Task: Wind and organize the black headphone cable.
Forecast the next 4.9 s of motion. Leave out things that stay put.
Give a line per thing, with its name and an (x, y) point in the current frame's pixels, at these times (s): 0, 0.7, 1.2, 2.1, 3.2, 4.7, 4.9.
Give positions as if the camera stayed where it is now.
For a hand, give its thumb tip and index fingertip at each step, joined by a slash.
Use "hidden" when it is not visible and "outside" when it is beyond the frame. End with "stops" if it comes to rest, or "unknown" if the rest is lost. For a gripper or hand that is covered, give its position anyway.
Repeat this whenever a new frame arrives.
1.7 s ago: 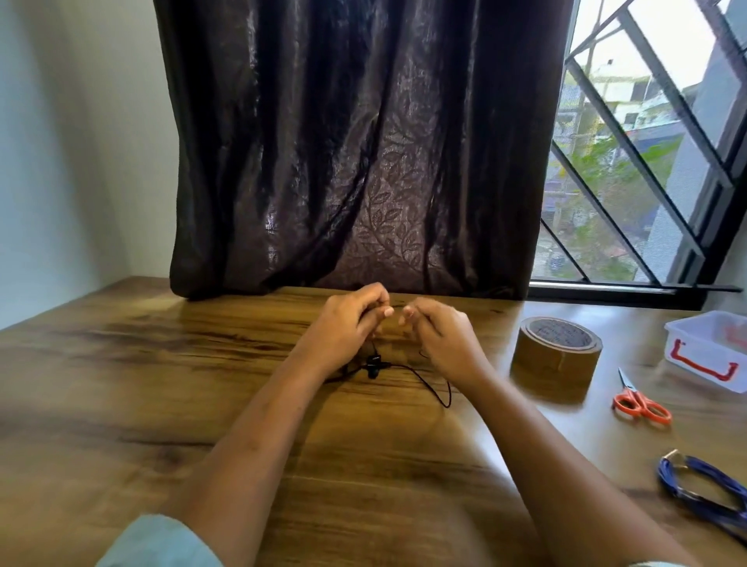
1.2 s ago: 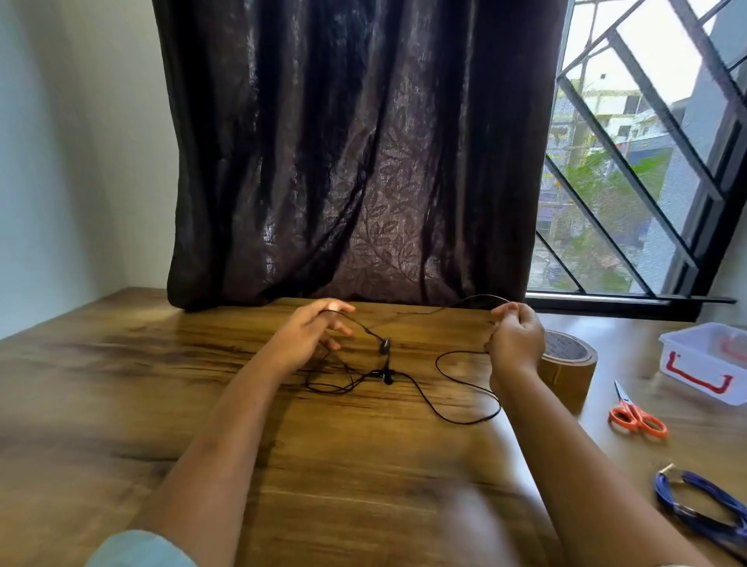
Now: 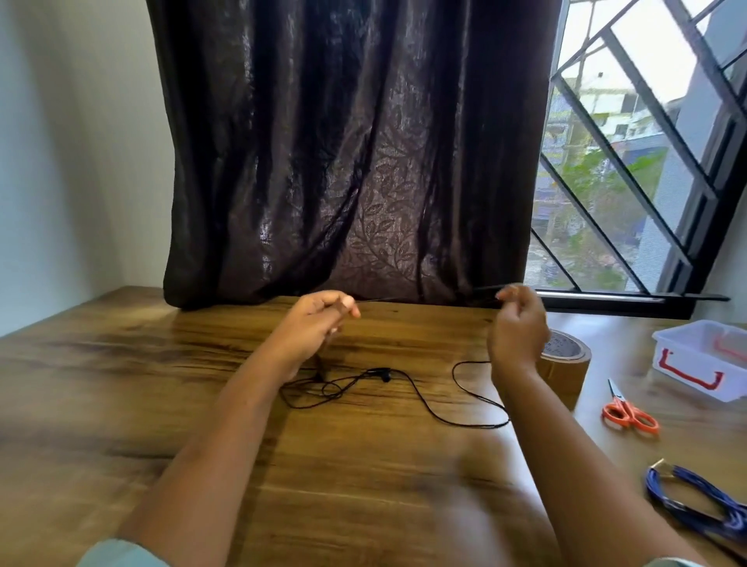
black earphones: (373, 375) (322, 381) (412, 360) (380, 333) (334, 344) (384, 331) (371, 328)
left hand: (352, 297)/(361, 318) (279, 290)/(241, 276) (419, 351)/(446, 342) (399, 319)/(429, 314) (331, 284)/(330, 256) (390, 301)/(419, 289) (374, 294)/(392, 272)
right hand: (514, 300)/(496, 295) (368, 368)/(363, 376) (451, 308)/(445, 313) (436, 304)/(434, 312) (342, 360)/(347, 374) (401, 319)/(384, 320) (387, 313)/(375, 326)

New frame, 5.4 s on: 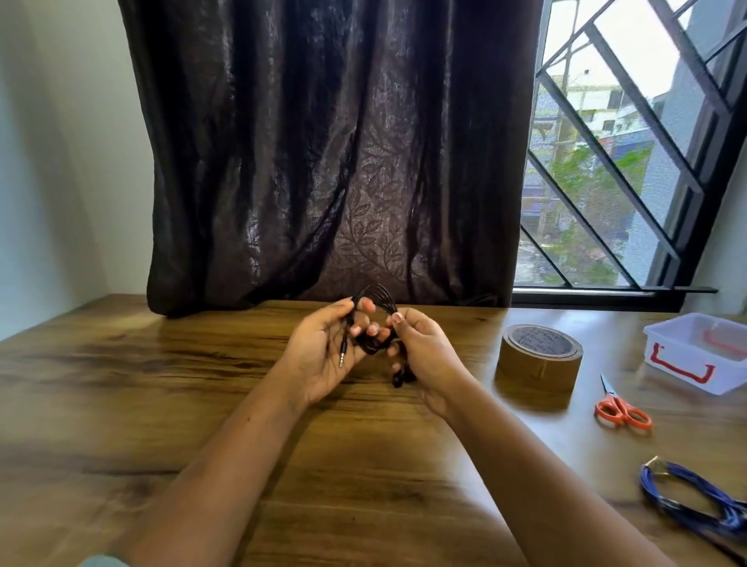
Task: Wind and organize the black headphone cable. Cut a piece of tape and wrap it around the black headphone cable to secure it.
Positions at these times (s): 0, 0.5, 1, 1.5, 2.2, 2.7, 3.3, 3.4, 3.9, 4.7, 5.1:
black earphones: (373, 327) (381, 351) (384, 374) (403, 390) stops
orange-handled scissors: (617, 407) (617, 407) (617, 407) (617, 407) (600, 413) (589, 417) (575, 323) (551, 334) (544, 337) (559, 338) (558, 360)
roll of brown tape: (539, 357) (539, 357) (539, 357) (539, 357) (539, 357) (539, 357) (539, 357) (539, 357) (535, 352) (555, 359) (557, 362)
left hand: (357, 301)/(382, 304) (371, 324)/(381, 335) (370, 336)/(390, 335) (378, 362)/(377, 363) (516, 385)/(496, 390) (549, 361)/(526, 361) (524, 363)/(522, 368) (524, 362)/(519, 365) (506, 361)/(512, 352) (498, 361)/(495, 357) (499, 361)/(500, 353)
right hand: (393, 317)/(380, 329) (401, 332)/(388, 337) (385, 365)/(377, 379) (427, 383)/(425, 374) (621, 412)/(612, 399) (600, 394)/(599, 371) (576, 336)/(572, 324) (554, 341)/(548, 335) (558, 350)/(549, 344) (570, 350)/(565, 339) (569, 359)/(557, 338)

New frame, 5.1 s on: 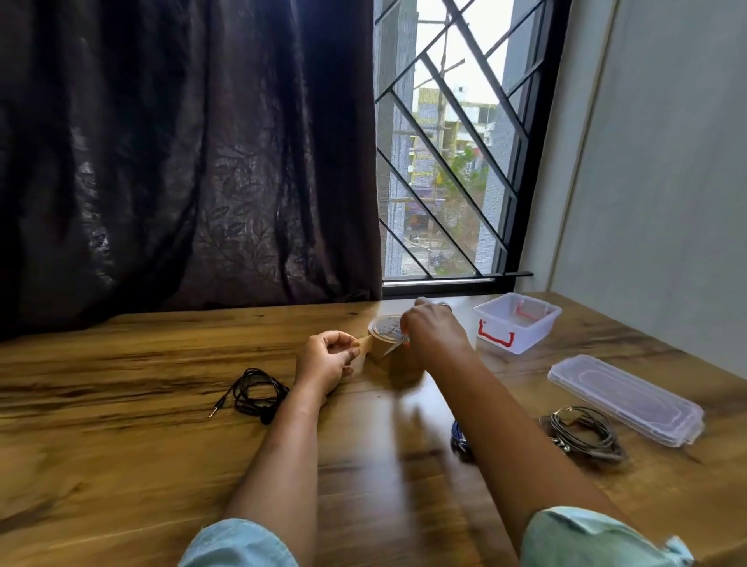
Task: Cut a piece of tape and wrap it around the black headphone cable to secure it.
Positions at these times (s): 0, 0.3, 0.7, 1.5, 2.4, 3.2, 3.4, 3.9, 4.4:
orange-handled scissors: (399, 343) (385, 331) (371, 333) (437, 312) (453, 377) stops
piece of brown tape: (363, 347) (362, 349) (360, 352) (348, 333) (284, 348) (265, 353) (267, 350) (269, 354) (274, 351)
left hand: (358, 349)/(358, 342) (359, 348)/(359, 343) (363, 348)/(361, 344) (349, 331)/(349, 333) (275, 343)/(249, 355) (263, 353)/(247, 357) (266, 355)/(252, 357) (266, 355)/(263, 351) (271, 354)/(267, 356)
right hand: (409, 340)/(402, 324) (397, 323)/(382, 309) (382, 305)/(372, 302) (446, 323)/(462, 303) (289, 344)/(285, 339) (270, 330)/(267, 348) (264, 344)/(263, 360) (268, 354)/(266, 359) (273, 348)/(274, 359)

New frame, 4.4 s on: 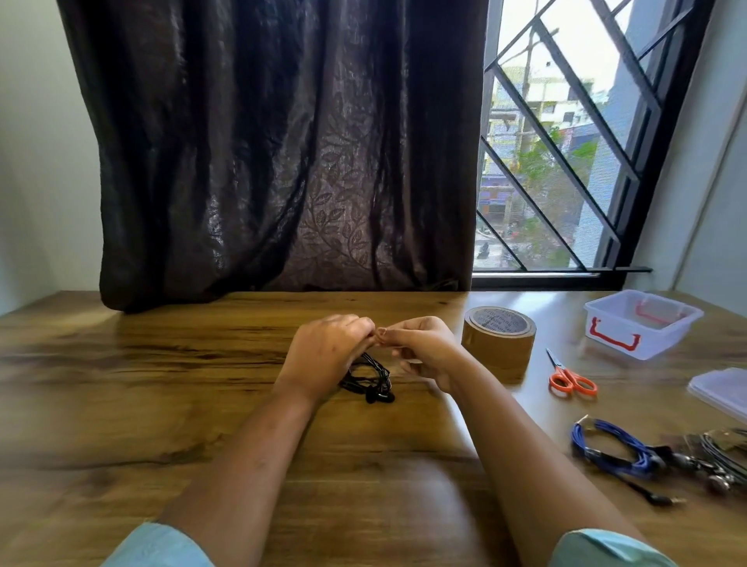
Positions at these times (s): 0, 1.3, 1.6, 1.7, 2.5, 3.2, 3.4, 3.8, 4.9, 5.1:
black earphones: (366, 378) (366, 378) (366, 375) (368, 380) (372, 365) (365, 351) (365, 356) (374, 360) stops
piece of brown tape: (377, 334) (387, 315) (358, 329) (352, 335) (368, 320) (376, 309) (365, 323) (369, 331) stops
left hand: (376, 336)/(370, 338) (370, 351)/(360, 336) (360, 357)/(357, 342) (361, 356)/(362, 338) (364, 363)/(379, 334) (356, 325)/(366, 335) (353, 327)/(370, 329) (365, 330)/(382, 337) stops
right hand: (376, 331)/(376, 341) (390, 313)/(386, 314) (360, 331)/(356, 328) (354, 342)/(353, 333) (362, 323)/(363, 326) (382, 307)/(375, 308) (367, 326)/(358, 323) (369, 330)/(366, 327) (377, 328)/(382, 310) (380, 323)/(380, 306)

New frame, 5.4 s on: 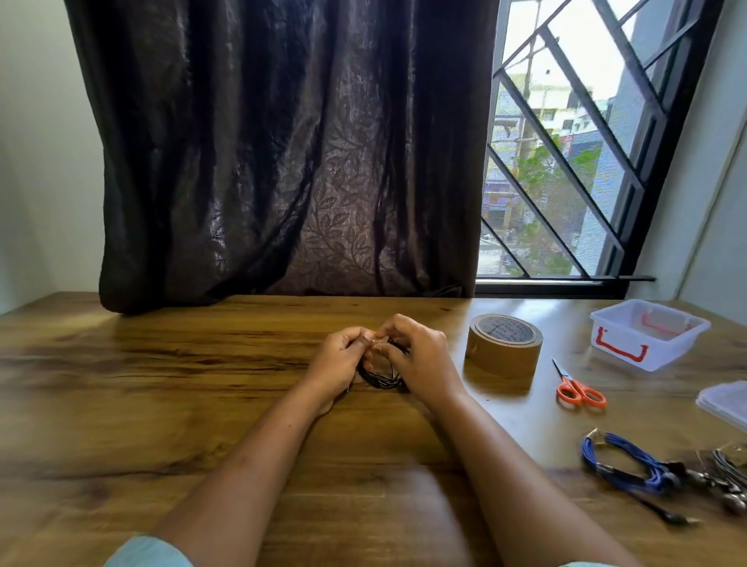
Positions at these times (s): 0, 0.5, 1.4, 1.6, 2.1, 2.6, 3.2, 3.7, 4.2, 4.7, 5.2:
black earphones: (379, 367) (381, 365) (377, 362) (377, 365) (384, 363) (376, 362) (379, 360) (382, 356) (382, 355) (411, 368) (530, 435)
piece of brown tape: (373, 340) (383, 340) (386, 340) (388, 342) (379, 334) (374, 333) (382, 331) (387, 328) (386, 330) (408, 339) (536, 404)
left hand: (370, 332)/(384, 343) (381, 342)/(381, 325) (378, 338)/(386, 334) (377, 338)/(383, 339) (370, 332)/(378, 336) (363, 333)/(372, 332) (373, 333)/(380, 338) (364, 327)/(377, 328) (362, 328)/(369, 329) (389, 356)/(387, 355) (510, 437)/(508, 437)
right hand: (376, 344)/(377, 336) (386, 339)/(378, 334) (377, 348)/(382, 351) (371, 349)/(386, 356) (387, 328)/(381, 352) (375, 337)/(383, 323) (392, 335)/(382, 345) (391, 318)/(377, 334) (391, 330)/(390, 335) (429, 348)/(417, 336) (543, 422)/(546, 401)

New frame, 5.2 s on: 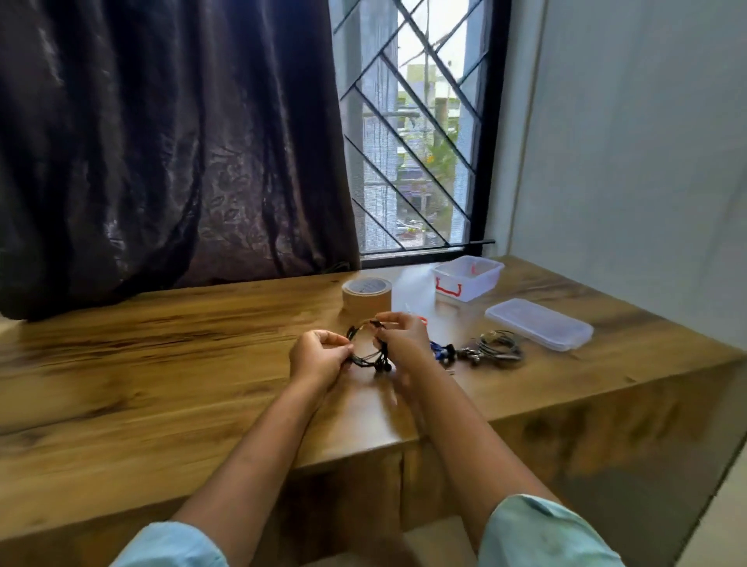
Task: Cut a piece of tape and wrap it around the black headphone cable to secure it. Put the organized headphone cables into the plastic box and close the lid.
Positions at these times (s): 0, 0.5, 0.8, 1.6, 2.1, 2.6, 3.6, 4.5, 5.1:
black earphones: (369, 347) (367, 365) (366, 370) (366, 370) (366, 370) (366, 370) (334, 317) (310, 338) (308, 341)
piece of brown tape: (365, 324) hidden hidden hidden hidden hidden (334, 291) hidden hidden
clear plastic box with red handles: (468, 277) (468, 277) (468, 277) (462, 271) (379, 241) (293, 332) (278, 298) stops
left hand: (352, 348)/(348, 347) (333, 348)/(338, 349) (350, 318)/(355, 320) (455, 269)/(440, 280) (345, 250)/(351, 246) (257, 330)/(264, 334) (321, 296)/(307, 297) (287, 307)/(281, 307) (416, 336)/(408, 333)
right hand: (372, 335)/(371, 321) (403, 353)/(385, 330) (429, 330)/(412, 315) (480, 268)/(487, 262) (415, 243)/(422, 241) (338, 324)/(339, 327) (344, 295)/(337, 295) (323, 307)/(327, 308) (454, 331)/(456, 332)

